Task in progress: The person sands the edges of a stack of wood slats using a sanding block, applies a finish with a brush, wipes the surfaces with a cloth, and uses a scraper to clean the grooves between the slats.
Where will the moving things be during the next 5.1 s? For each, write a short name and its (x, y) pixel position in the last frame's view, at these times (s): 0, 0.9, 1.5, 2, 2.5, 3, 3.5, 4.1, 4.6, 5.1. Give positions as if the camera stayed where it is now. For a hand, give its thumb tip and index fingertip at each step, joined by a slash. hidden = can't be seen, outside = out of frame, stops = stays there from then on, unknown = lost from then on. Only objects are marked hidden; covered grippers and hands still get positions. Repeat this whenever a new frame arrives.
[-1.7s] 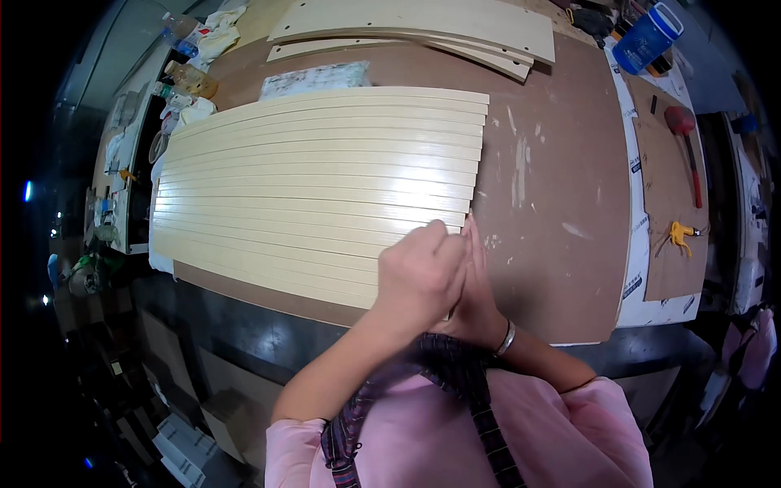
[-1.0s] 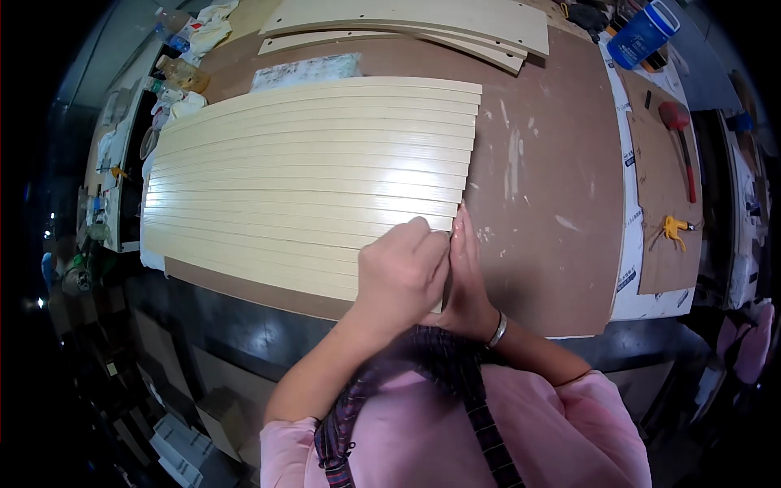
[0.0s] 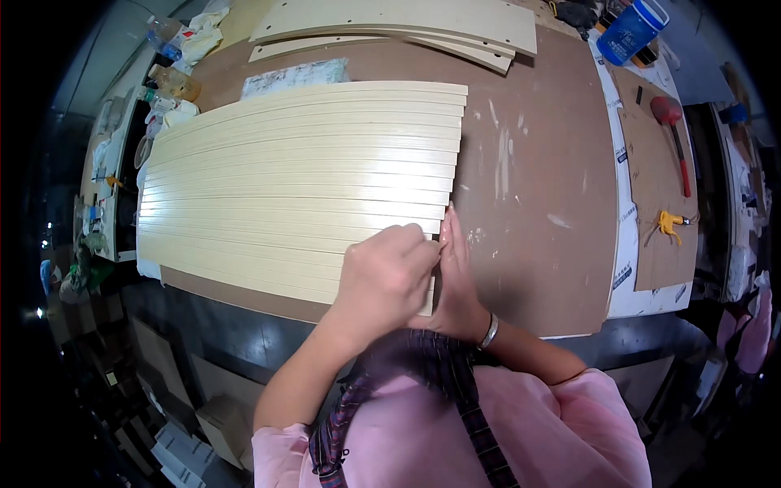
small metal scraper blade: (442, 245) (424, 317) (251, 255) (257, 252) (185, 222) (174, 212) (164, 189) (180, 183) (174, 185) (181, 182)
left hand: (422, 258)/(435, 247) (400, 319)/(406, 314) (250, 265)/(249, 261) (253, 261)/(251, 255) (183, 229)/(181, 223) (172, 219)/(168, 213) (162, 195)/(161, 192) (174, 189)/(174, 190) (172, 189)/(172, 190) (183, 187)/(184, 191)
right hand: (393, 313)/(451, 212) (401, 312)/(450, 211) (498, 183)/(513, 142) (466, 129)/(481, 98) (393, 209)/(393, 131) (234, 294)/(239, 223) (335, 230)/(368, 153) (439, 122)/(455, 82) stops

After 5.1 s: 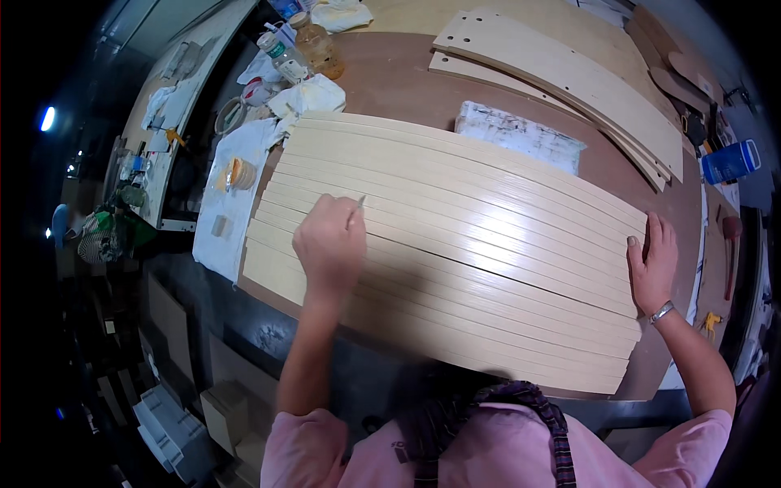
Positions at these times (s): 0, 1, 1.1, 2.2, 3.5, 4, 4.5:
small metal scraper blade: (361, 203) (429, 234) (433, 234) (451, 254) (435, 251) (506, 287) (513, 290)
left hand: (365, 211)/(364, 216) (431, 245)/(431, 247) (425, 243)/(426, 244) (442, 261)/(444, 262) (421, 255)/(421, 259) (486, 290)/(487, 291) (506, 302)/(501, 308)

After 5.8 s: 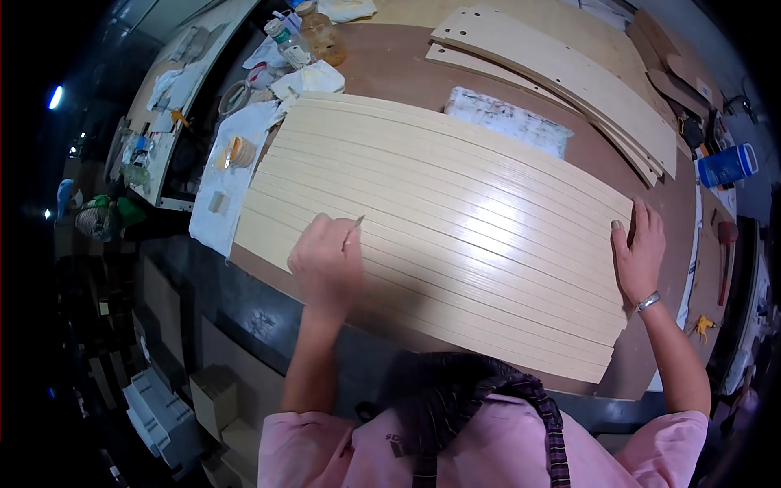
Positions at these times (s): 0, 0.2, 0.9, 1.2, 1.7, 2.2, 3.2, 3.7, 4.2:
small metal scraper blade: (359, 221) (370, 227) (358, 226) (342, 188) (279, 162) (305, 161) (309, 149) (306, 116) (333, 105)
left hand: (358, 234)/(358, 234) (368, 236)/(365, 240) (357, 235)/(356, 237) (337, 195)/(334, 193) (279, 168)/(278, 171) (304, 168)/(303, 172) (305, 155)/(303, 156) (302, 120)/(301, 121) (329, 110)/(327, 111)

